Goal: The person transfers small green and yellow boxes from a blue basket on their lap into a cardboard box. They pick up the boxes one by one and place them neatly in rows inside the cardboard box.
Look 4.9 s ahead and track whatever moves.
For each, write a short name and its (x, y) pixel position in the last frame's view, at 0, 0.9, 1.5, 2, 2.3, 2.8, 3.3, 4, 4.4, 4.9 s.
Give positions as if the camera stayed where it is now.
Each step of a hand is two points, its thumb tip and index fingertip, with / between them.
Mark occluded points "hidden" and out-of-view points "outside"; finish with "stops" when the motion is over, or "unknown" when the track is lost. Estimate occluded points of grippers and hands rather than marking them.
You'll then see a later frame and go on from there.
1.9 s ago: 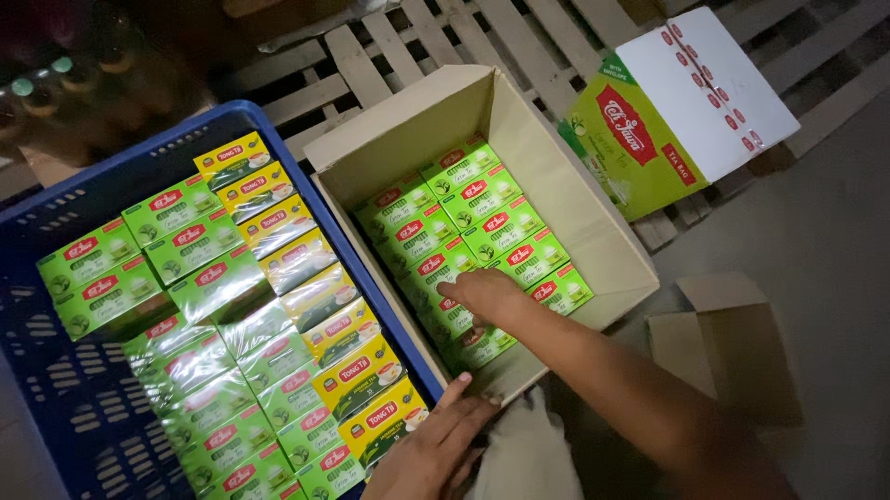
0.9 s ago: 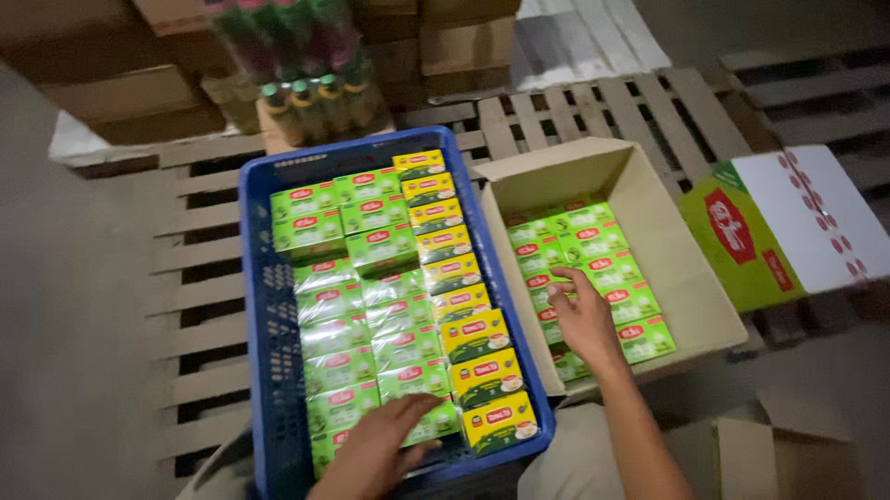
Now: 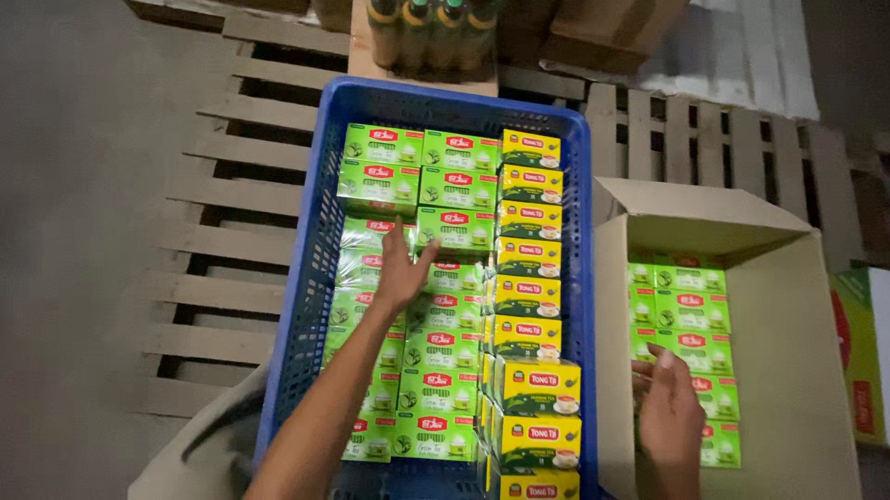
small green tea box: (455, 229) (449, 246) (394, 307) outside outside (730, 443) (645, 441) (621, 437) (616, 439) (625, 439)
left hand: (436, 239)/(397, 218) (426, 281)/(414, 230) (389, 338)/(356, 283) outside/(578, 480) outside outside outside outside/(669, 499) outside outside
right hand: (667, 358)/(646, 350) (651, 359)/(636, 354) (638, 368)/(644, 348) outside outside (716, 472)/(726, 404) (650, 480)/(627, 410) (623, 471)/(620, 427) (625, 418)/(619, 419) (643, 419)/(628, 409)

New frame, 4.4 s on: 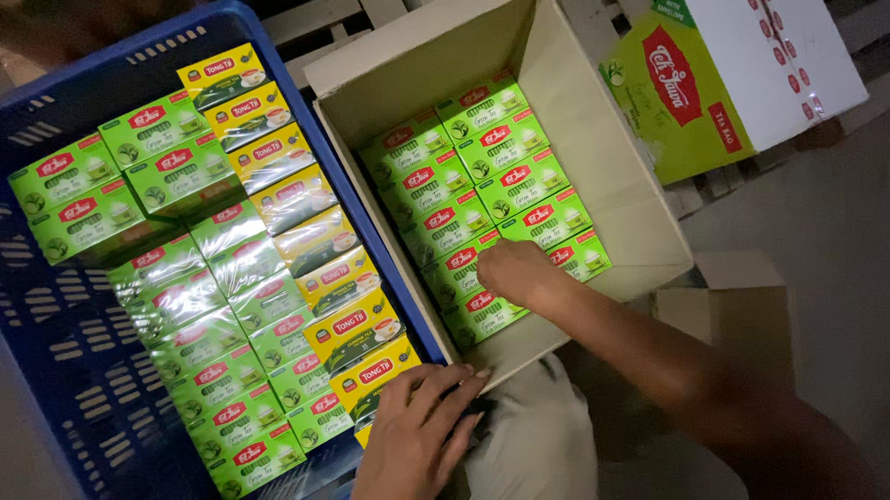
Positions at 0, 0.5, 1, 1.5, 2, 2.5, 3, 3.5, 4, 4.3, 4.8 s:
small green tea box: (86, 221) (86, 221) (86, 221) (86, 221) (86, 221) (86, 221) (114, 223) (133, 232) (116, 249) (60, 266) (49, 366)
left hand: (482, 415)/(486, 375) (473, 409)/(482, 376) (469, 452)/(479, 404) outside (173, 397)/(146, 358) (86, 247)/(44, 206) (109, 256)/(63, 217) (101, 246)/(83, 220) (83, 264)/(71, 249) (94, 308)/outside (65, 427)/outside
right hand: (505, 280)/(502, 284) (517, 273)/(503, 270) (524, 279)/(518, 278) (453, 267)/(426, 245) (446, 247)/(429, 236) (478, 234)/(467, 231) (506, 205)/(492, 204) (481, 229)/(473, 225) (472, 236)/(459, 231) (451, 244)/(438, 239) (421, 250)/(411, 236)

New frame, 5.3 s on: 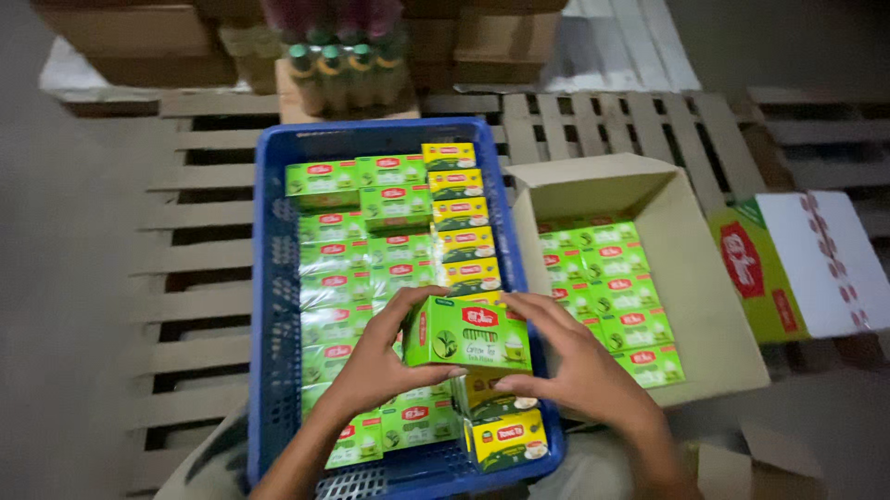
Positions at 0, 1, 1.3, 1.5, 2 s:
small green tea box: (470, 335) (643, 269) (628, 218) (616, 223) (617, 218)
left hand: (461, 370)/(447, 294) (605, 407)/(628, 359) (592, 429)/(600, 381) (582, 395)/(603, 381) (574, 395)/(596, 385)
right hand: (498, 387)/(501, 298) (645, 307)/(648, 251) (636, 249)/(638, 203) (627, 249)/(619, 201) (639, 241)/(619, 209)

